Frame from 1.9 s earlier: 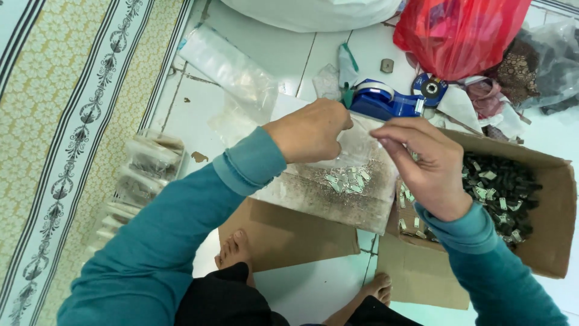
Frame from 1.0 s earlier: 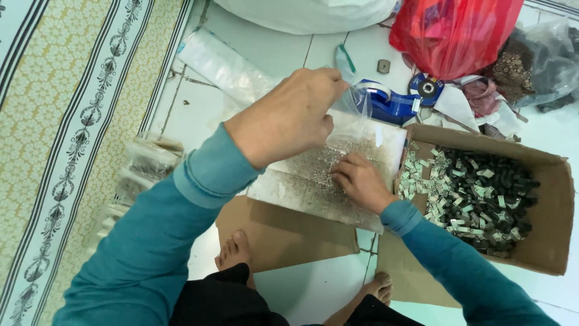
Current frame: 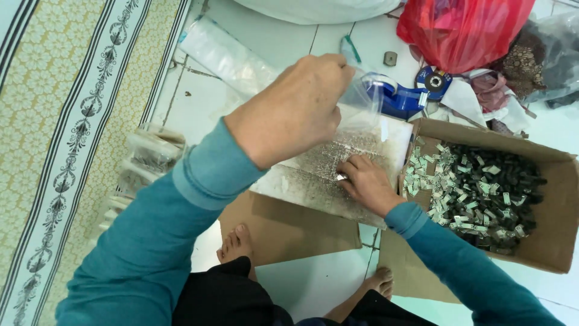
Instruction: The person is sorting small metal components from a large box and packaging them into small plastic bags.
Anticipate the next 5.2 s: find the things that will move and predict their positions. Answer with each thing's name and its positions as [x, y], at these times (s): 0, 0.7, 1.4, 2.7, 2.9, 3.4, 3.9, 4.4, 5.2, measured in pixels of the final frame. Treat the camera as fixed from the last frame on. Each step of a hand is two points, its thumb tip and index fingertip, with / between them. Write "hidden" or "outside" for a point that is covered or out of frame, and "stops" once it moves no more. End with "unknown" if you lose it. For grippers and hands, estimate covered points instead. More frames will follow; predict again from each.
small clear plastic bag: [358, 104] [353, 118] [361, 111] [359, 107] [358, 108] [348, 143] [342, 98] [355, 134] [358, 94]
left hand: [318, 105]/[330, 108] [325, 116]/[330, 117] [328, 112]/[338, 108] [319, 109]/[329, 105] [314, 106]/[332, 105] [320, 132]/[325, 135] [303, 99]/[316, 99] [325, 132]/[339, 127] [304, 97]/[326, 98]
right hand: [340, 184]/[340, 169] [366, 156]/[360, 149] [375, 130]/[372, 120] [352, 153]/[349, 147] [345, 165]/[344, 156] [369, 139]/[372, 132] [342, 168]/[343, 159] [367, 146]/[371, 139] [365, 173]/[371, 167]

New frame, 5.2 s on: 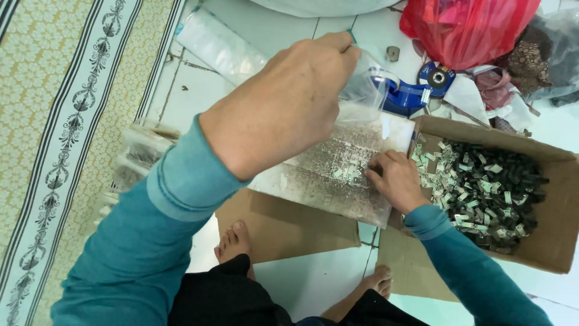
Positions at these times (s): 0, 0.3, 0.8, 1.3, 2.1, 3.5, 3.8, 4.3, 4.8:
small clear plastic bag: [364, 91] [372, 121] [362, 121] [368, 107] [358, 112] [358, 102] [364, 119] [356, 104] [365, 122]
small metal clip: hidden hidden hidden hidden hidden [386, 131] [402, 106] hidden hidden
left hand: [307, 92]/[330, 95] [333, 124]/[353, 125] [326, 122]/[334, 130] [319, 108]/[346, 111] [322, 118]/[341, 114] [320, 101]/[338, 99] [336, 116]/[347, 110] [323, 105]/[331, 100] [330, 118]/[345, 123]
right hand: [366, 171]/[372, 164] [371, 159]/[377, 160] [391, 125]/[390, 120] [351, 171]/[353, 166] [373, 145]/[373, 138] [390, 134]/[395, 129] [406, 113]/[405, 109] [358, 153]/[363, 147] [363, 157]/[369, 160]

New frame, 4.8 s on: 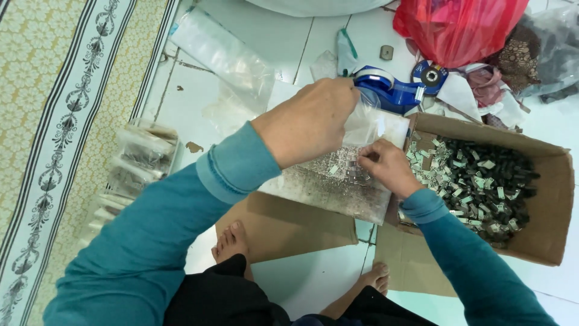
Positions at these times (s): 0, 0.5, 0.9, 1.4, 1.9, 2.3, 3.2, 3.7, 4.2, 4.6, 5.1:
small clear plastic bag: [360, 122] [362, 119] [361, 108] [361, 120] [358, 103] [355, 99] [355, 112] [357, 99] [362, 119] [363, 107] [360, 138]
left hand: [326, 119]/[341, 123] [335, 118]/[343, 117] [332, 114]/[345, 100] [330, 122]/[342, 126] [323, 104]/[335, 98] [319, 102]/[337, 92] [326, 108]/[336, 104] [321, 102]/[335, 92] [326, 118]/[333, 125] [328, 110]/[341, 103] [331, 136]/[345, 130]
right hand: [359, 157]/[365, 160] [383, 126]/[386, 120] [347, 169]/[351, 160] [401, 121]/[407, 120] [339, 168]/[337, 159] [336, 173]/[335, 165] [390, 103]/[383, 93] [358, 152]/[362, 147] [389, 120]/[391, 116] [367, 156]/[373, 153] [361, 175]/[367, 172]

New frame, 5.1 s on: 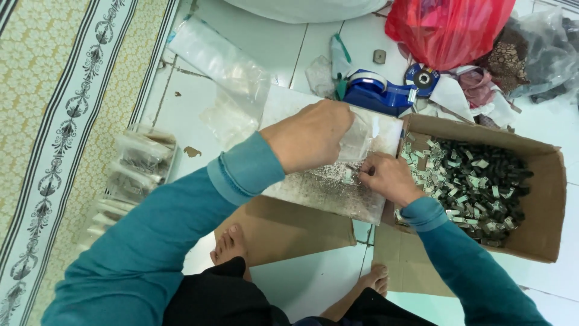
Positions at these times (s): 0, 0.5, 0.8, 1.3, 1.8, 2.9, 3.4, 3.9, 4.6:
small clear plastic bag: [355, 138] [356, 130] [365, 108] [360, 130] [365, 132] [356, 111] [361, 107] [360, 119] [360, 108]
small metal clip: hidden hidden hidden [351, 165] [378, 138] hidden hidden hidden hidden
left hand: [327, 136]/[341, 130] [330, 126]/[341, 121] [332, 110]/[346, 105] [338, 127]/[347, 120] [332, 131]/[346, 138] [321, 113]/[336, 114] [321, 108]/[336, 110] [331, 118]/[347, 111] [329, 107]/[342, 99]
right hand: [358, 176]/[364, 173] [377, 134]/[381, 129] [352, 165]/[355, 157] [350, 168]/[357, 165] [391, 134]/[390, 131] [383, 122]/[387, 121] [355, 175]/[361, 171] [372, 158]/[371, 154] [347, 184]/[348, 176]

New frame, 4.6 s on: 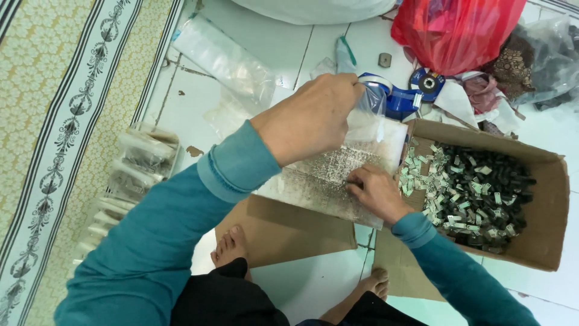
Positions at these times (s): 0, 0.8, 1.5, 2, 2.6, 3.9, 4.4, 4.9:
small clear plastic bag: [365, 112] [361, 118] [372, 115] [345, 177] [346, 158] stops
left hand: [334, 111]/[347, 103] [327, 117]/[346, 118] [305, 79]/[326, 41] [330, 194]/[350, 169] [326, 175]/[332, 163] [337, 183]/[341, 171] [335, 180]/[335, 171] [326, 156]/[330, 149]
right hand: [349, 187]/[350, 178] [391, 124]/[384, 104] [368, 129]/[361, 122] [354, 193]/[349, 178] [355, 181]/[355, 173] [355, 167]/[352, 155] [351, 178]/[350, 173] [354, 166]/[355, 158]

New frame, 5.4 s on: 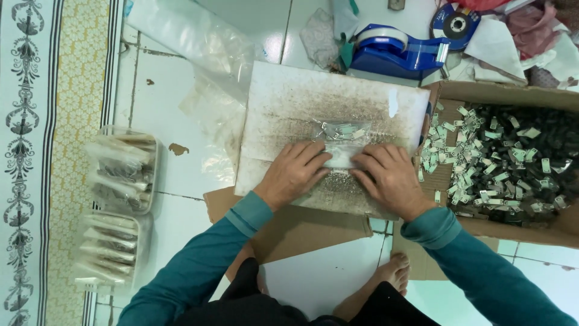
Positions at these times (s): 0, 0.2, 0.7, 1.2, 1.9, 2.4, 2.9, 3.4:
strip of clear tape: hidden hidden hidden hidden hidden hidden [435, 47] [447, 34]
left hand: [328, 167]/[328, 156] [324, 158]/[324, 153] [325, 159]/[325, 148] [332, 166]/[342, 153] [324, 166]/[342, 150] stops
right hand: [352, 171]/[355, 158] [357, 159]/[357, 153] [352, 165]/[353, 149] [357, 162]/[354, 149] [436, 52]/[432, 45] [433, 44]/[430, 49] [458, 51]/[459, 33] [449, 43]/[454, 26]

